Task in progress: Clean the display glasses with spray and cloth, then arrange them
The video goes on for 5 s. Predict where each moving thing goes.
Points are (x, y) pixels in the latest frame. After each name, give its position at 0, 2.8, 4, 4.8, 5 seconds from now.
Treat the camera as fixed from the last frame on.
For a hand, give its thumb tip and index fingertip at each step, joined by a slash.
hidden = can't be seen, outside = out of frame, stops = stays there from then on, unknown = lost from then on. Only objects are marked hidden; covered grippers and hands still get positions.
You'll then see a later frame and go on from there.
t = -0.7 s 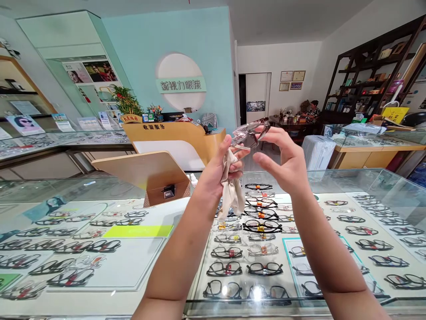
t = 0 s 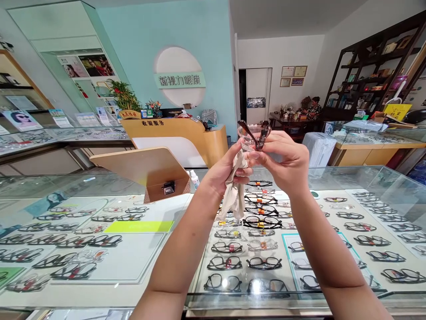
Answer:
clear-framed glasses with dark temples: (254, 135) (230, 178) stops
black-framed glasses: hidden (233, 163) (250, 148) (246, 149) (246, 150)
beige cleaning cloth: (234, 185) (91, 180) (224, 184) stops
left hand: (250, 137)/(251, 157) (57, 125)/(54, 157) (254, 151)/(240, 150) (247, 154)/(239, 147) (252, 153)/(238, 148)
right hand: (252, 151)/(248, 155) (239, 167)/(236, 166) (262, 155)/(246, 155) (255, 157)/(243, 154) (254, 158)/(243, 157)

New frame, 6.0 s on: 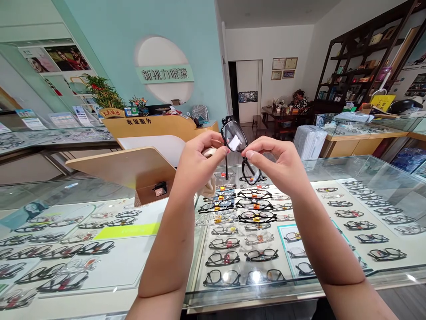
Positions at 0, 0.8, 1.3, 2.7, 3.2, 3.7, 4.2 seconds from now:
black-framed glasses: (242, 151) (247, 154) (263, 136) (277, 127) (280, 127) (282, 128) (277, 129)
beige cleaning cloth: (209, 180) (197, 144) (230, 163) (204, 187) (175, 232) (168, 220) (168, 220)
small white spray bottle: (186, 180) (186, 180) (186, 180) (186, 180) (186, 180) (187, 178) (201, 145)
left hand: (230, 148)/(226, 145) (219, 133)/(213, 126) (248, 158)/(253, 153) (221, 137)/(221, 145) (192, 192)/(192, 198) (197, 179)/(187, 181) (207, 147)/(209, 150)
right hand: (245, 153)/(244, 159) (244, 158)/(253, 156) (261, 137)/(269, 146) (284, 123)/(277, 130) (286, 121)/(278, 130) (289, 121)/(282, 131) (284, 122)/(279, 136)

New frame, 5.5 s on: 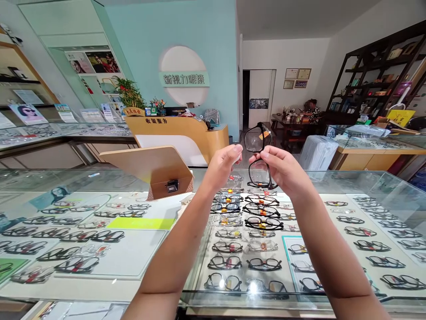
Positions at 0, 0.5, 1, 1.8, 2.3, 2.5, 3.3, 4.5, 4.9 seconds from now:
black-framed glasses: (260, 156) (264, 149) (266, 148) (263, 153) (264, 154) (265, 154) (263, 153) (276, 143) (277, 145)
beige cleaning cloth: (185, 204) (185, 204) hidden hidden (193, 204) (190, 202) (246, 175) (250, 162) (267, 184)
small white spray bottle: (238, 153) (245, 163) (207, 153) (202, 178) (205, 179) stops
left hand: (242, 144)/(238, 163) (257, 158)/(241, 171) (211, 159)/(209, 160) (203, 179)/(195, 174) (196, 213)/(192, 209) (191, 212)/(187, 214) (254, 158)/(252, 163) (249, 155)/(249, 162) (261, 158)/(262, 168)
right hand: (259, 151)/(259, 160) (267, 143)/(263, 151) (268, 139)/(266, 147) (266, 144)/(262, 153) (266, 144)/(262, 154) (268, 143)/(263, 155) (267, 146)/(263, 153) (281, 137)/(277, 144) (276, 138)/(274, 147)

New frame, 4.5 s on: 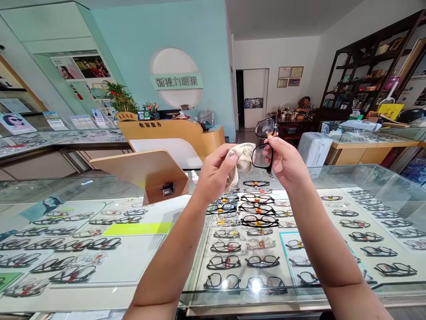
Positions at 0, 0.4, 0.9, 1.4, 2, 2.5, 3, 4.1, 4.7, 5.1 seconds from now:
black-framed glasses: (264, 142) (265, 143) (261, 144) (256, 145) (260, 143) (255, 145) stops
beige cleaning cloth: (240, 162) (256, 182) (255, 180) (251, 183) (255, 175) (253, 181) (252, 178) (247, 183) (252, 181) (253, 182)
left hand: (238, 155)/(239, 161) (249, 158)/(252, 167) (264, 165)/(254, 155) (254, 155)/(248, 158) (261, 167)/(258, 161) (263, 166)/(255, 160) (254, 151)/(250, 157) (250, 152)/(250, 159) (261, 170)/(257, 150) (261, 169)/(258, 151)
right hand: (267, 136)/(266, 143) (263, 137)/(263, 146) (258, 140)/(261, 151) (257, 141)/(259, 151) (263, 137)/(262, 147) (255, 141)/(257, 150) (251, 146)/(253, 154) (251, 148)/(254, 156) (259, 141)/(260, 152) (258, 141)/(259, 152)

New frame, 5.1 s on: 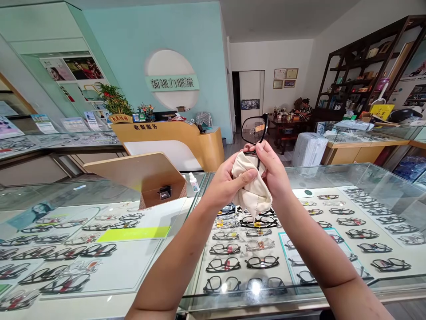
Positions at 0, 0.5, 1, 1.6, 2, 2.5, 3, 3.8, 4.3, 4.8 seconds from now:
black-framed glasses: (254, 148) (253, 147) (252, 147) (251, 147) (252, 148) (248, 166) (246, 166) (247, 165) (241, 172) (242, 167)
beige cleaning cloth: (251, 183) (251, 183) (253, 184) (254, 184) (245, 182) (229, 167) (233, 169) (233, 170) (225, 175) (232, 175)
left hand: (259, 170)/(255, 152) (258, 169)/(255, 151) (259, 164)/(256, 152) (259, 164)/(253, 155) (247, 156)/(246, 171) (225, 144)/(232, 160) (244, 167)/(237, 157) (242, 161)/(241, 150) (227, 146)/(232, 155) (238, 154)/(235, 154)
right hand: (256, 143)/(257, 153) (256, 143)/(257, 154) (255, 144)/(258, 154) (253, 144)/(256, 154) (254, 144)/(254, 154) (244, 165)/(251, 172) (242, 164)/(246, 173) (244, 162)/(245, 172) (235, 170)/(237, 176) unknown

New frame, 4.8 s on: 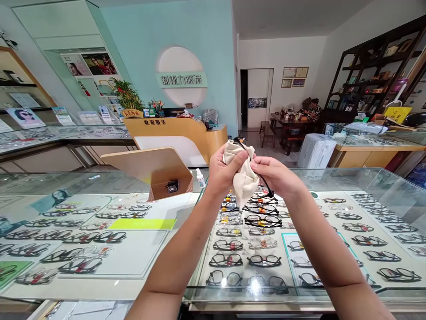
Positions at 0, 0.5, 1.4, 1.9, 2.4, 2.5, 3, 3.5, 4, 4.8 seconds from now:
black-framed glasses: (252, 165) (260, 159) (269, 166) (268, 159) (248, 137) (249, 137) (252, 136) (252, 136) (250, 137) (249, 137)
beige cleaning cloth: (242, 172) (224, 156) (231, 164) (227, 162) (208, 155) stops
left hand: (249, 152)/(245, 152) (227, 136)/(225, 140) (259, 178)/(249, 137) (258, 171)/(243, 135) (241, 152)/(213, 125) (241, 152)/(215, 126) (242, 152)/(221, 127) (241, 152)/(220, 127) (242, 152)/(219, 127) (241, 153)/(217, 125)

